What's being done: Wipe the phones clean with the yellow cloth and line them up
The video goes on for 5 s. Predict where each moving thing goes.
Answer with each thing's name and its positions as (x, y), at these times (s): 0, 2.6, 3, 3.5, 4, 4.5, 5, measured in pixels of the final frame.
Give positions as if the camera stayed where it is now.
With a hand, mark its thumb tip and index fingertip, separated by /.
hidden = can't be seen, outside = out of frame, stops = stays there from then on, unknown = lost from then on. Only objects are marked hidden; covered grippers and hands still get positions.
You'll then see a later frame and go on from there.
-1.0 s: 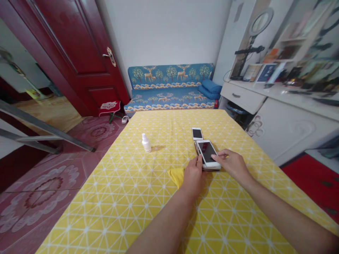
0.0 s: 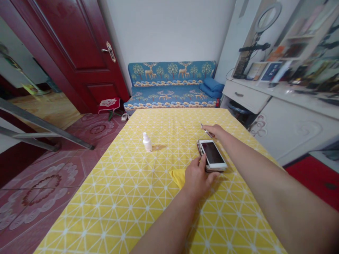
small white smartphone: (207, 131) (214, 164) (215, 171) (213, 167) (127, 160) (124, 151) (122, 149)
stack of smartphones: (211, 157) (211, 151) (216, 157) (208, 154) (124, 153) stops
left hand: (219, 174)/(207, 154) (217, 164)/(203, 142) (227, 180)/(207, 148) (225, 169)/(205, 147) (136, 154)/(126, 144) (133, 151)/(131, 152) (130, 149)/(119, 147)
right hand: (201, 128)/(207, 132) (220, 154)/(215, 144) (248, 161)/(223, 147) (248, 159)/(223, 150) (238, 155)/(215, 151) (224, 152)/(208, 151) (220, 152)/(204, 152)

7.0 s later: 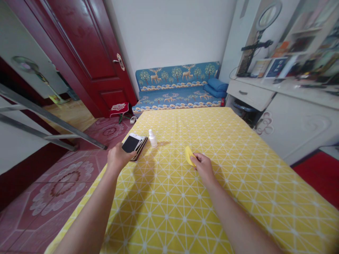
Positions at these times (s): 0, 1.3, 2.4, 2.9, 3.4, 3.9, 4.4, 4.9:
small white smartphone: (130, 144) (191, 164) (187, 168) (176, 152) (180, 150) (188, 161) (188, 161) (174, 150)
yellow cleaning cloth: (189, 156) (198, 148) (182, 152) (176, 163) (179, 160) (201, 147) (191, 151) (179, 158)
left hand: (137, 152)/(128, 148) (190, 164)/(195, 161) (186, 162)/(190, 161) (173, 153)/(181, 154) (177, 154)/(181, 154) (185, 160)/(189, 160) (184, 164)/(188, 162) (176, 154)/(175, 157)
right hand: (191, 156)/(190, 158) (201, 149)/(195, 146) (192, 160)/(183, 156) (187, 166)/(179, 166) (188, 164)/(179, 162) (202, 150)/(198, 143) (195, 155)/(191, 150) (187, 164)/(178, 159)

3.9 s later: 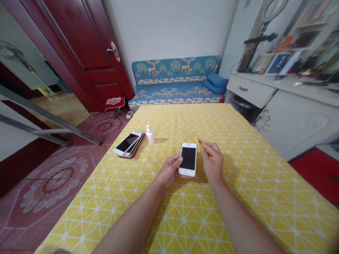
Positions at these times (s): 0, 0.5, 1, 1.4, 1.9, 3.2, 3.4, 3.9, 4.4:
small white smartphone: (188, 159) (187, 159) (172, 148) (175, 151) (172, 151) (165, 150) (170, 150) (198, 137) hidden
yellow cleaning cloth: (202, 145) (192, 149) (179, 156) (196, 153) (170, 161) (176, 167) (187, 175) stops
left hand: (185, 158)/(189, 158) (184, 163)/(188, 160) (176, 152)/(174, 155) (178, 155)/(178, 152) (171, 149)/(182, 151) (167, 149)/(161, 140) (175, 152)/(161, 139) (192, 170)/(189, 151) (193, 171)/(193, 159)
right hand: (203, 148)/(199, 140) (195, 153)/(191, 148) (187, 162)/(178, 157) (196, 154)/(195, 150) (176, 167)/(168, 164) (174, 168)/(174, 159) (177, 163)/(174, 158) (202, 143)/(201, 145) unknown

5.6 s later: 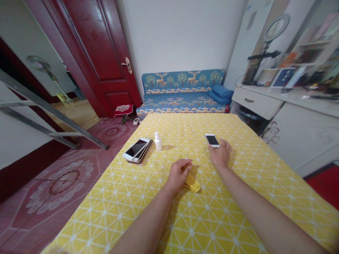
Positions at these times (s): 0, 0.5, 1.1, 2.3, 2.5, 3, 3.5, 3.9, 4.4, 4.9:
medium white smartphone: (136, 148) (141, 145) (140, 145) (184, 158) (188, 164) (194, 169) (194, 174) (184, 159) (186, 161) (192, 170)
yellow cleaning cloth: (192, 183) (184, 180) (187, 173) (204, 159) (206, 157) (206, 160) (194, 159) (182, 174) (189, 169) (193, 161)
left hand: (190, 167)/(193, 161) (145, 147)/(140, 139) (140, 151)/(132, 139) (184, 158)/(189, 156) (181, 158)/(196, 163) (188, 165)/(201, 170) (191, 167)/(199, 169) (180, 158)/(188, 162) (180, 159)/(190, 161) (187, 164)/(194, 165)
right hand: (208, 145)/(218, 139) (181, 193)/(179, 170) (188, 175)/(185, 169) (205, 158)/(202, 158) (208, 156)/(206, 154) (204, 159)/(200, 153) (199, 165)/(191, 160) (189, 176)/(181, 174) (197, 171)/(189, 170) (198, 166)/(190, 159)

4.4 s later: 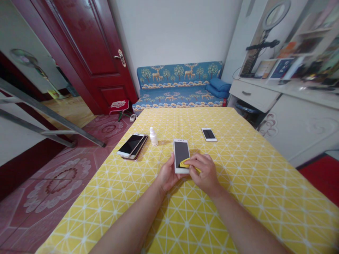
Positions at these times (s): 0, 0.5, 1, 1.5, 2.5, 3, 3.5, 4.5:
medium white smartphone: (182, 155) (188, 164) (190, 166) (179, 153) (186, 166) (180, 166) (182, 166) (176, 157)
yellow cleaning cloth: (185, 164) (189, 155) (200, 151) (178, 165) (202, 154) (196, 156) (195, 160) (174, 170)
left hand: (175, 153)/(186, 156) (183, 159)/(190, 159) (185, 162)/(196, 159) (175, 154)/(181, 153) (185, 160)/(189, 159) (178, 155)/(193, 162) (180, 156)/(193, 161) (171, 152)/(189, 157)
right hand: (192, 165)/(185, 164) (194, 160)/(186, 153) (201, 154)/(196, 145) (185, 169)/(175, 164) (201, 157)/(198, 149) (197, 155)/(194, 151) (195, 156)/(193, 152) (179, 175)/(170, 168)

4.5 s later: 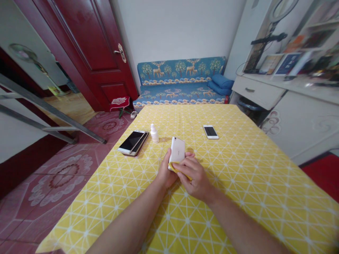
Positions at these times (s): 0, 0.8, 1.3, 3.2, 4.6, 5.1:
medium white smartphone: (177, 154) (174, 151) (171, 150) (224, 132) (221, 132) (221, 132)
yellow cleaning cloth: (175, 167) (193, 160) (188, 165) (190, 167) (186, 163) (186, 162)
left hand: (172, 149)/(190, 154) (171, 148)/(178, 147) (175, 151)/(169, 143) (199, 177)/(203, 172) (137, 143)/(124, 137) (139, 147)/(119, 140)
right hand: (180, 171)/(171, 165) (193, 156)/(192, 156) (189, 161)/(190, 158) (232, 135)/(230, 133) (186, 167)/(184, 160) (186, 166)/(184, 160)

